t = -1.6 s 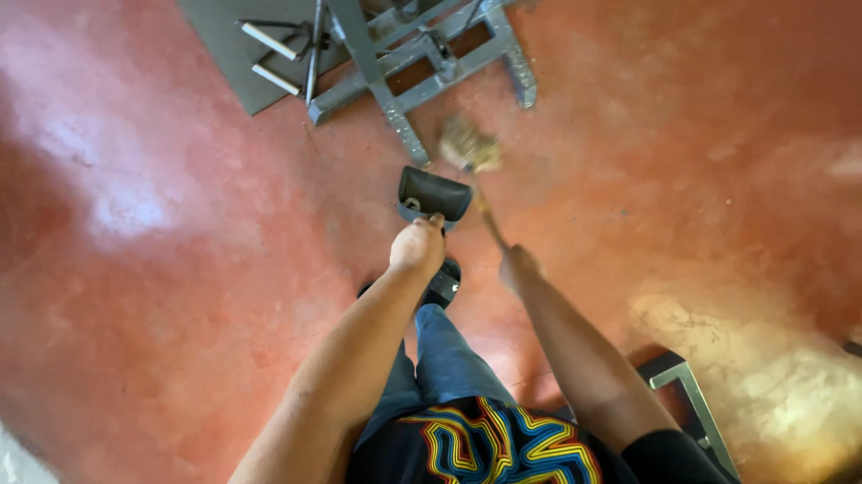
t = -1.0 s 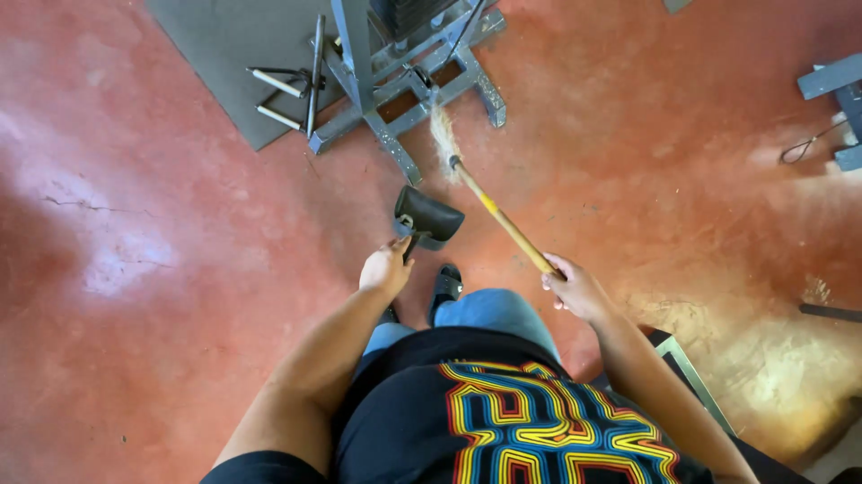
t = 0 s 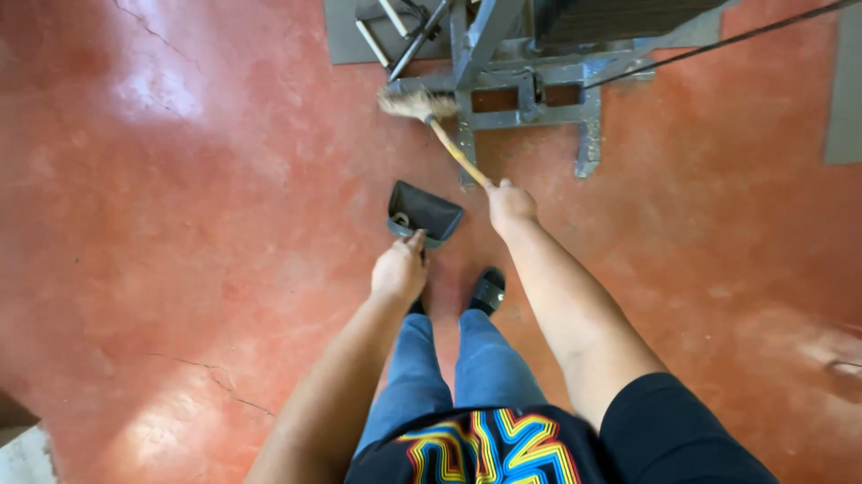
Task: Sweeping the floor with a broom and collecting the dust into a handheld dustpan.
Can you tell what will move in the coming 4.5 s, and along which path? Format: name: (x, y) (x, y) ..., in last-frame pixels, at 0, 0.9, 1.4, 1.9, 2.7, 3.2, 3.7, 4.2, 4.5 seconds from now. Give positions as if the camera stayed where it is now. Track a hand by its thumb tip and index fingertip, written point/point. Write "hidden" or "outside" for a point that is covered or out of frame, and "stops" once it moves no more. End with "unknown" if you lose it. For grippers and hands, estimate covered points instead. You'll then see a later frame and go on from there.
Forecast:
wooden-handled straw broom: (455, 152) (443, 250) (526, 256) (511, 284) (596, 238) (573, 255) (558, 224) (504, 212) (546, 244)
black long-handled dustpan: (423, 215) (421, 225) (435, 237) (442, 250) (536, 256) (540, 264) (558, 250) (550, 240) (547, 253)
left hand: (425, 260)/(418, 231) (421, 266)/(418, 243) (421, 295)/(430, 267) (422, 297)/(427, 267) (529, 313)/(517, 284) (545, 303)/(537, 276) (552, 300)/(544, 274) stops
right hand: (495, 200)/(489, 190) (484, 302)/(484, 292) (534, 307)/(536, 305) (554, 374)/(558, 345) (634, 305)/(635, 285) (594, 315)/(596, 300) (562, 293)/(568, 276) (525, 288)/(532, 274) (589, 312)/(588, 293)

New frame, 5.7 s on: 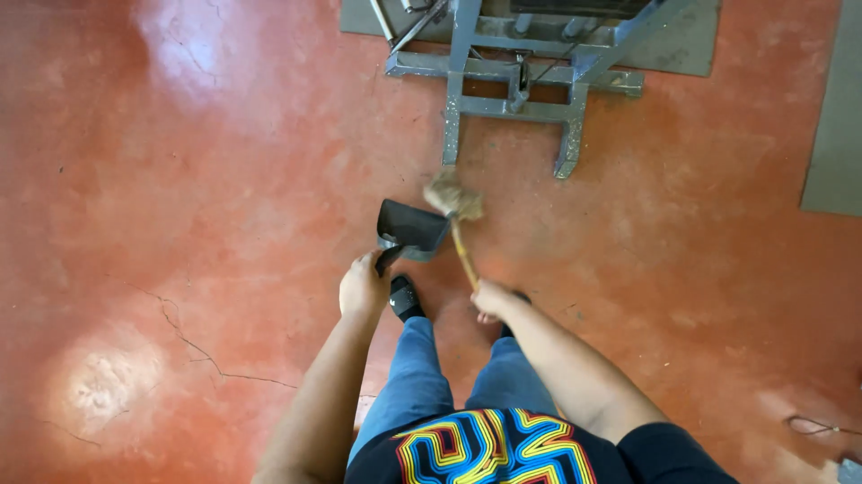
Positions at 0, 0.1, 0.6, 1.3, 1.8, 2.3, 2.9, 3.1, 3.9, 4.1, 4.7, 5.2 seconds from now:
wooden-handled straw broom: (459, 243) (440, 259) (425, 138) (429, 183) (429, 206) (417, 255) (566, 287) (622, 301) (744, 241) (734, 222) (736, 201) (729, 151)
black long-handled dustpan: (411, 230) (398, 226) (364, 205) (362, 209) (361, 213) (375, 229) (532, 257) (611, 270) (743, 207) (742, 192) (745, 136) (763, 108)
left hand: (390, 270)/(382, 255) (383, 267)/(375, 251) (356, 255)/(349, 236) (366, 251)/(360, 227) (367, 252)/(361, 230) (367, 265)/(363, 245) (508, 287)/(506, 264) (577, 285)/(576, 262) (705, 199)/(706, 191) (709, 181)/(716, 173) (707, 118)/(701, 112) (731, 121)/(732, 112)
right hand: (478, 293)/(479, 292) (467, 305)/(470, 296) (436, 185)/(443, 174) (450, 234)/(456, 224) (463, 248)/(467, 242) (463, 297)/(461, 285) (592, 344)/(590, 327) (639, 365)/(635, 350) (734, 300)/(723, 295) (724, 276)/(716, 272) (705, 230)/(701, 229) (724, 202)/(709, 206)

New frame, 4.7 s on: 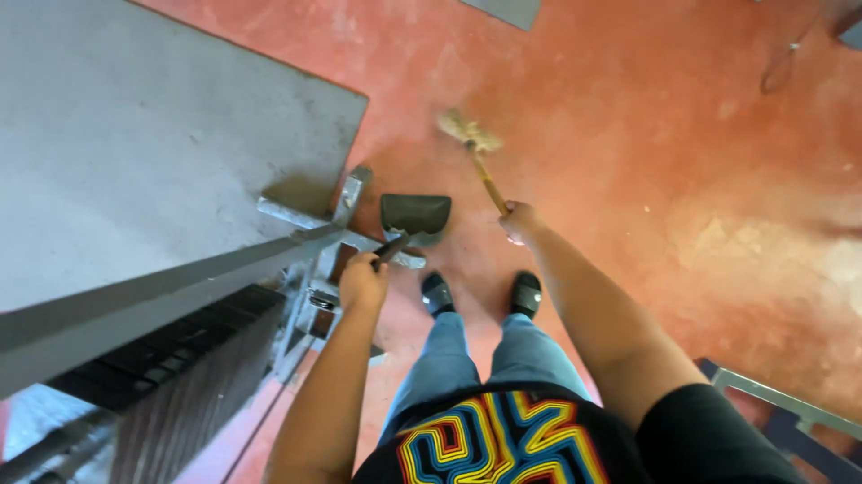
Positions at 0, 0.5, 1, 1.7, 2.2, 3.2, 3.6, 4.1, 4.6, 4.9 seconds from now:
wooden-handled straw broom: (483, 175) (424, 224) (412, 225) (377, 127) (419, 161) (403, 144) (444, 186) (491, 198) (595, 233) (696, 236)
black long-handled dustpan: (414, 219) (390, 211) (382, 212) (366, 186) (363, 188) (371, 195) (390, 200) (443, 202) (543, 209) (602, 218)
left hand: (385, 264)/(379, 261) (392, 253)/(386, 239) (391, 258)/(386, 245) (394, 254)/(370, 244) (388, 231)/(366, 226) (409, 249)/(389, 247) (410, 243)/(388, 237) (417, 253)/(400, 228) (494, 251)/(488, 220) (552, 260)/(552, 231)
right hand: (501, 218)/(501, 211) (468, 258)/(470, 257) (464, 246)/(457, 234) (432, 151)/(429, 136) (477, 160)/(468, 155) (455, 150)/(451, 143) (513, 184)/(497, 179) (548, 237)/(536, 219) (627, 299)/(626, 279) (693, 304)/(695, 295)

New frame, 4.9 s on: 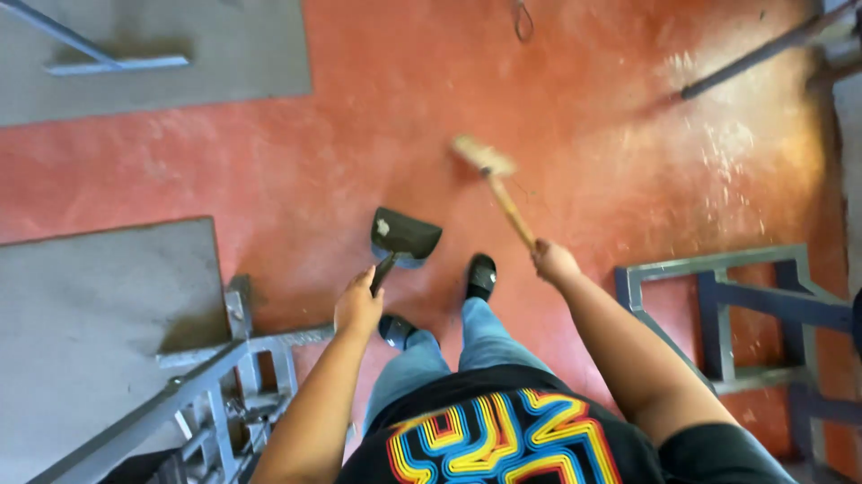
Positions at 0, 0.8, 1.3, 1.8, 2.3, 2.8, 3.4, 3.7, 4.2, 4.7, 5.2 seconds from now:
wooden-handled straw broom: (505, 202) (475, 244) (446, 229) (418, 165) (309, 244) (306, 132) (240, 101) (254, 142) (239, 72) (239, 123) (224, 158)
black long-handled dustpan: (403, 238) (426, 229) (408, 226) (345, 221) (258, 228) (226, 200) (198, 166) (192, 141) (191, 135) (176, 156) (159, 225)
left hand: (380, 295)/(371, 271) (409, 275)/(400, 252) (401, 287)/(396, 267) (307, 291)/(303, 270) (247, 273)/(243, 260) (227, 266)/(220, 259) (203, 220)/(196, 214) (212, 196)/(206, 192) (207, 184)/(201, 177) (205, 197)/(196, 191) (193, 277)/(178, 272)
right hand: (533, 257)/(536, 247) (532, 278)/(527, 273) (476, 263)/(474, 259) (441, 200)/(443, 200) (359, 243)/(357, 234) (333, 170)/(333, 159) (296, 110)/(290, 106) (306, 148)/(304, 146) (275, 97)/(272, 90) (285, 92)/(286, 96) (264, 181)/(268, 178)

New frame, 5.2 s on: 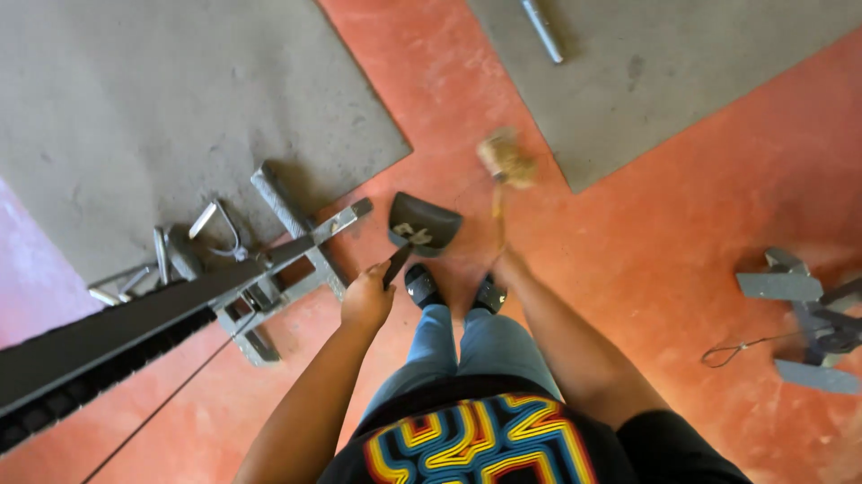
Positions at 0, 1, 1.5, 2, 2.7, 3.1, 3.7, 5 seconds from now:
wooden-handled straw broom: (498, 208) (423, 222) (390, 208) (424, 226) (522, 196) (603, 171) (643, 164) (790, 225)
black long-handled dustpan: (423, 225) (377, 236) (367, 232) (379, 240) (471, 201) (553, 149) (624, 140) (719, 207)
left hand: (392, 289)/(387, 265) (373, 289)/(366, 274) (386, 282)/(374, 272) (398, 271)/(380, 268) (433, 255)/(419, 240) (515, 217)/(502, 209) (585, 192)/(563, 188) (659, 221)/(634, 205)
right hand: (496, 263)/(497, 254) (473, 260)/(469, 242) (418, 217)/(441, 226) (484, 261)/(478, 242) (547, 268)/(550, 257) (628, 238)/(627, 228) (642, 225)/(645, 215) (756, 289)/(762, 280)

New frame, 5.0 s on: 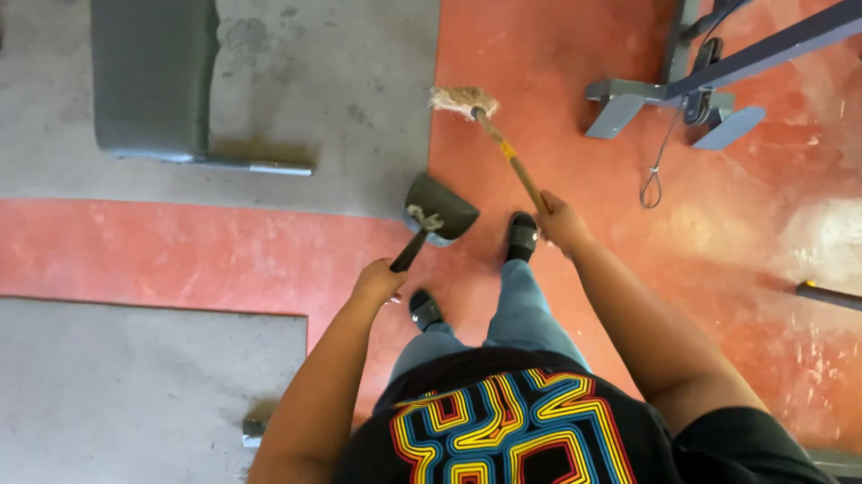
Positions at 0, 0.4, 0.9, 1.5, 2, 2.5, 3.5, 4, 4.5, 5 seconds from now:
wooden-handled straw broom: (506, 149) (540, 111) (607, 74) (554, 158) outside outside outside outside outside outside
black long-handled dustpan: (439, 211) (499, 160) (518, 145) (523, 155) (532, 32) outside outside outside outside outside
left hand: (406, 278)/(394, 271) (471, 224)/(462, 226) (501, 207)/(491, 213) (485, 201)/(474, 204) (478, 89)/(468, 96) outside outside outside outside outside
right hand: (535, 214)/(540, 195) (568, 172)/(568, 161) (656, 133)/(652, 136) (616, 213)/(607, 199) (613, 87)/(614, 66) outside outside outside outside outside

